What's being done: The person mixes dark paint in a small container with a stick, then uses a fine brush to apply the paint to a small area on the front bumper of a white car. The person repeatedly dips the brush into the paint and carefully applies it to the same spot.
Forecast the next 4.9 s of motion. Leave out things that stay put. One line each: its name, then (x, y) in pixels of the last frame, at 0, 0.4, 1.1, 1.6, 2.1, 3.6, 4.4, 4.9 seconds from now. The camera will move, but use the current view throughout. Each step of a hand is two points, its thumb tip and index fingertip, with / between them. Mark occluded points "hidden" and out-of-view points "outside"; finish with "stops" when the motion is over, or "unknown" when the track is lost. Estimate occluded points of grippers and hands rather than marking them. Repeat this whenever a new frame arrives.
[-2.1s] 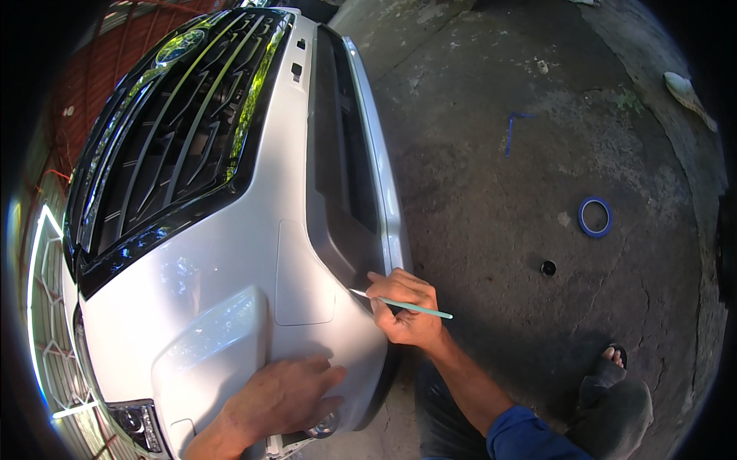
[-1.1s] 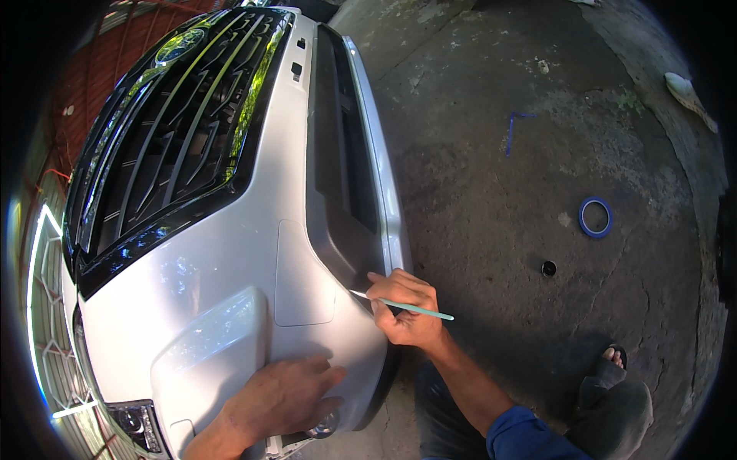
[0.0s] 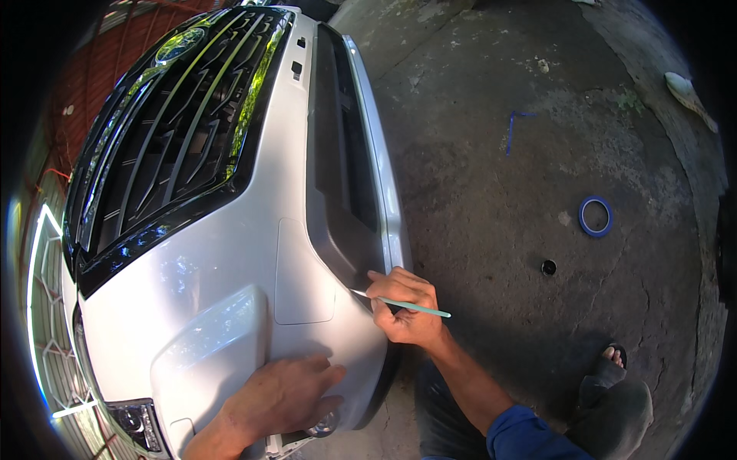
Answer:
fine paintbrush with mint-green handle: (401, 304) (403, 304) (401, 327) (401, 311) stops

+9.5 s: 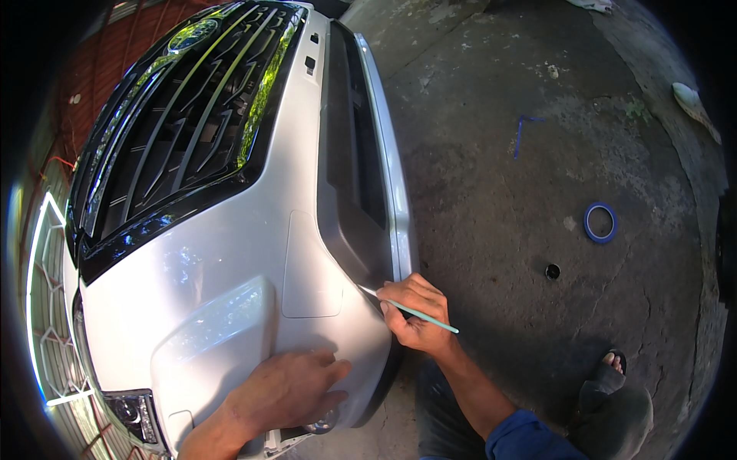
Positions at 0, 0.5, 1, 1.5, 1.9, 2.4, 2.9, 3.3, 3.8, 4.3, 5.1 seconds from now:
fine paintbrush with mint-green handle: (409, 310) (409, 310) (412, 308) (418, 286) (414, 285) stops
right hand: (386, 301)/(383, 294) (387, 302)/(382, 294) (390, 302)/(385, 294) (395, 287)/(385, 282) (392, 287)/(382, 281) stops

